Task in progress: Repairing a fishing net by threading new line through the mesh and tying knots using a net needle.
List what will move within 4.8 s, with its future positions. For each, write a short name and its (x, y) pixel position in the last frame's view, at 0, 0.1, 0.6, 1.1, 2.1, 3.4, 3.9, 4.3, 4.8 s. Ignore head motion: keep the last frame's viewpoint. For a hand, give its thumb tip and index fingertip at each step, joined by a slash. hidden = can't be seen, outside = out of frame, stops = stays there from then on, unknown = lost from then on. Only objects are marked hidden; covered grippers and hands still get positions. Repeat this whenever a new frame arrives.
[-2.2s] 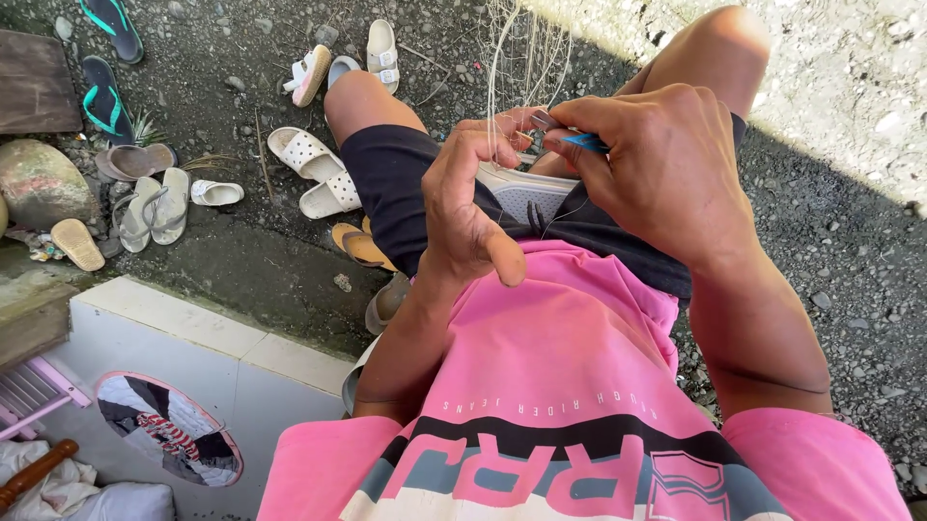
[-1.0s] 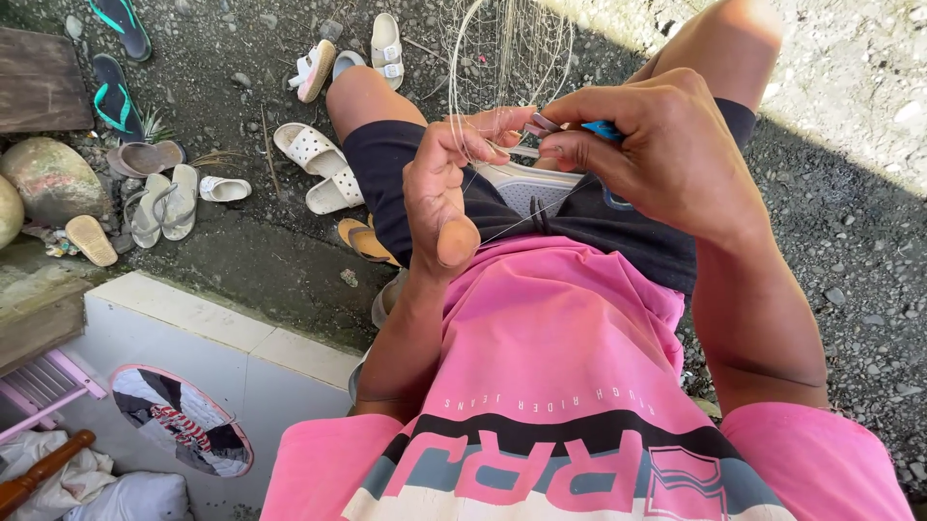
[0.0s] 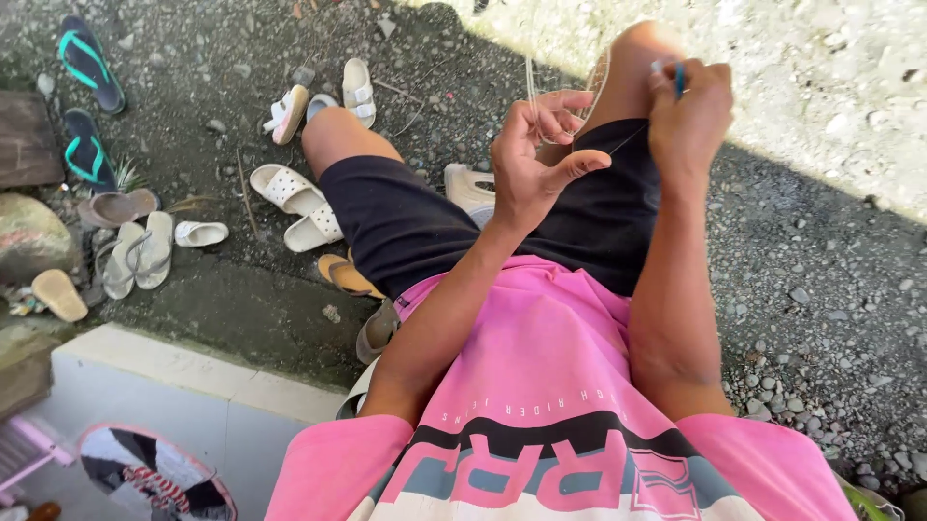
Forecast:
blue-handled scissors: (656, 75) (657, 82) (643, 133) stops
blue net needle: (679, 81) (675, 88) (712, 58) (526, 175) hidden (448, 323) (467, 321) (445, 316) (470, 325)
fishing net with white cord: (565, 95) (562, 90) (528, 85) (474, 100) (453, 93) (456, 89) (443, 94) (463, 95) (457, 96)
left hand: (603, 157)/(555, 139) (598, 149)/(554, 136) (557, 167)/(519, 145) (439, 269)/(440, 192) (490, 245)/(436, 193) (494, 171)/(439, 185) (490, 171)/(435, 181) (512, 172)/(461, 185) (493, 169)/(445, 187)
right hand: (656, 73)/(666, 71) (654, 82)/(667, 81) (691, 63)/(688, 58) (546, 159)/(527, 141) (447, 414)/(434, 417) (447, 302)/(408, 275) (437, 307)/(412, 284) (416, 294)/(393, 281) (443, 303)/(405, 294)

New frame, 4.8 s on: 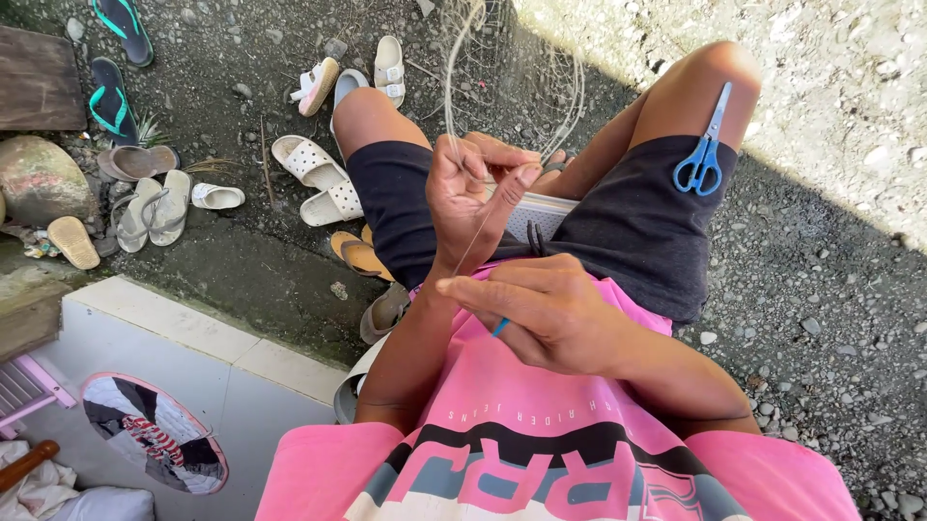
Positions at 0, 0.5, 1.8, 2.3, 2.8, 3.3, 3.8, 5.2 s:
blue net needle: (503, 326) (552, 320) (559, 157) (527, 126) (607, 168) (681, 207) (709, 189) (534, 179)
fishing net with white cord: (513, 84) (488, 79) (507, 82) (501, 59) (489, 72) (512, 88) (526, 94) (511, 86)
left hand: (539, 165)/(487, 178) (497, 142)/(454, 155) (506, 155)/(479, 178) (483, 140)/(468, 160) (493, 143)/(467, 160) (535, 182)/(490, 182) (541, 186)/(499, 196) (481, 185)/(470, 190)
right hand: (477, 299)/(439, 286) (516, 323)/(491, 290) (560, 147)/(561, 131) (484, 134)/(479, 142) (697, 310)/(648, 307) (627, 195)/(618, 198) (673, 186)/(649, 191) (551, 163)/(561, 165)

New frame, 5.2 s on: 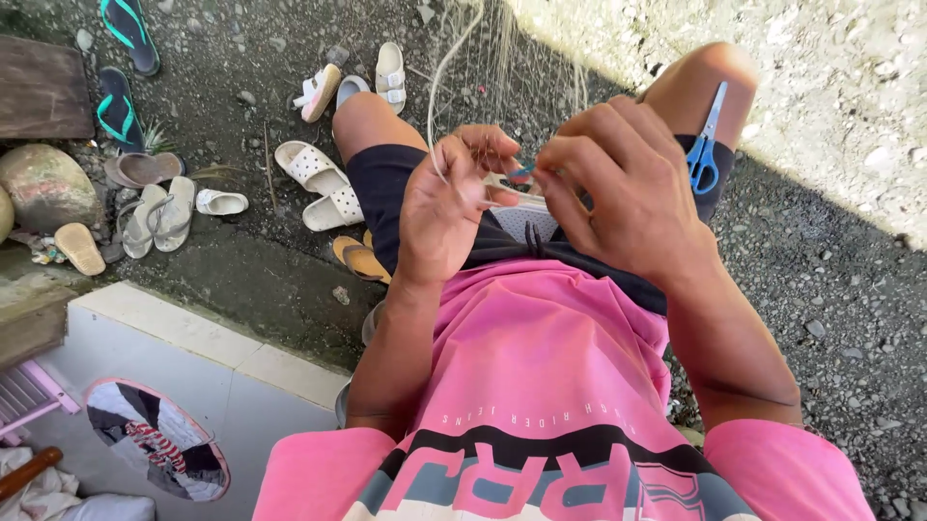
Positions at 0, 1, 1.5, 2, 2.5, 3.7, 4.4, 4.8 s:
blue net needle: (527, 174) (529, 170) (529, 173) (691, 179) (653, 178) (532, 187) (515, 166) (479, 369)
left hand: (475, 181)/(466, 186) (481, 169)/(486, 189) (479, 150)/(478, 182) (509, 181)/(468, 190) (492, 178)/(450, 183) (481, 171)/(459, 192) (484, 167)/(467, 177) (489, 154)/(466, 172)
right hand: (543, 157)/(553, 159) (539, 147)/(549, 171) (538, 173)/(538, 162) (653, 197)/(653, 159) (599, 184)/(586, 189) (542, 181)/(539, 142) (503, 168)/(503, 147) (453, 356)/(464, 350)

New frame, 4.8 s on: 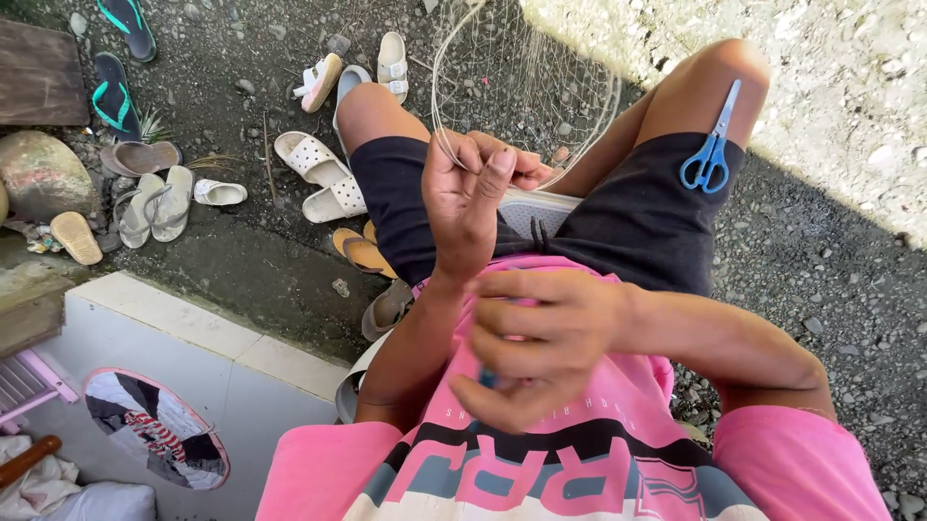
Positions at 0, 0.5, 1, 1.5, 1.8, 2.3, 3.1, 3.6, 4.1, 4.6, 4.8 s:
blue net needle: (492, 373) (524, 307) (597, 249) (555, 198) (539, 184) (529, 175) (553, 211) (556, 181) (583, 227) (515, 173) (518, 178)
fishing net with white cord: (524, 87) (516, 91) (506, 90) (508, 92) (508, 90) (529, 87) (527, 85) (533, 87) (548, 89) (502, 91) (498, 90)
left hand: (504, 154)/(480, 172) (500, 169)/(470, 181) (464, 174)/(459, 178) (474, 174)/(459, 168) (477, 169)/(457, 171) (491, 183)/(458, 188) (488, 155)/(454, 167) (506, 155)/(475, 155) (477, 150)/(486, 151) (445, 170)/(464, 175) (448, 168)/(465, 169)
right hand: (466, 360)/(477, 354) (529, 315)/(504, 276) (581, 249)/(552, 229) (520, 179)/(521, 167) (532, 163)/(530, 166) (515, 178)/(531, 161) (544, 165)/(541, 166) (556, 194)/(553, 142) (558, 190)/(553, 160) (522, 156)/(543, 154) (523, 163)/(544, 155)

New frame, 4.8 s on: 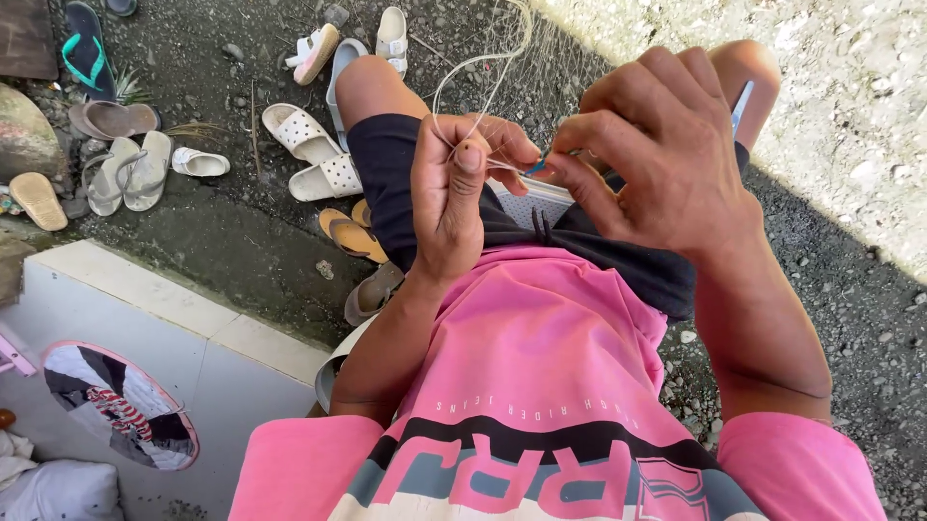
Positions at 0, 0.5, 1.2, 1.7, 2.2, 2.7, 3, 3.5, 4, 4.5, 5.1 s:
blue net needle: (540, 165) (544, 162) (598, 123) (601, 185) (637, 190) (653, 162) (654, 165) (643, 210) (661, 186) (657, 93) (671, 147)
fishing net with white cord: (527, 69) (518, 76) (522, 87) (529, 84) (557, 93) (626, 87) (628, 85) (618, 103) (627, 98) (528, 51) (505, 65)
left hand: (470, 149)/(483, 152) (478, 146)/(487, 144) (507, 156)/(482, 153) (515, 144)/(480, 142) (503, 153)/(471, 158) (525, 135)/(501, 138) (535, 145)/(508, 149) (586, 160)/(570, 117) (573, 53)/(588, 39) (490, 115)/(499, 104) (469, 165)/(467, 161)
right hand: (547, 150)/(568, 143) (551, 146)/(574, 140) (589, 117)/(594, 110) (567, 133)/(576, 142) (572, 167)/(585, 167) (595, 124)/(597, 147) (608, 129)/(620, 140) (577, 176)/(615, 157) (593, 154)/(624, 141) (587, 96)/(581, 63) (681, 162)/(641, 113)

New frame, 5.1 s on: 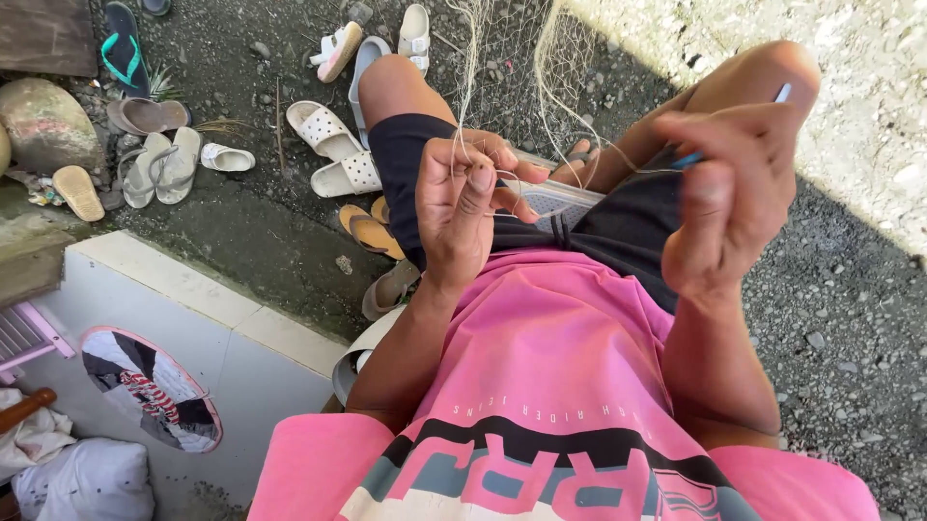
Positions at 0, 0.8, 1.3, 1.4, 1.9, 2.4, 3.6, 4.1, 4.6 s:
blue net needle: (690, 159) (536, 191) (495, 331) (519, 389) (527, 232) (525, 187) (689, 132) (588, 181) (554, 217)
fishing net with white cord: (521, 72) (537, 85) (539, 60) (520, 68) (512, 62) (514, 64) (536, 86) (535, 80) (515, 89)
left hand: (482, 172)/(481, 168) (508, 184)/(502, 169) (501, 152)/(498, 149) (482, 152)/(478, 151) (511, 194)/(468, 167) (488, 161)/(469, 166) (511, 177)/(491, 173) (511, 194)/(495, 176) (490, 193)/(478, 186)
right hand: (699, 175)/(660, 123) (550, 174)/(549, 171) (495, 380)/(468, 371) (506, 373)/(508, 372) (540, 307)/(526, 242) (534, 188)/(544, 170) (630, 158)/(605, 154) (556, 210)/(518, 184) (571, 232)/(542, 188)

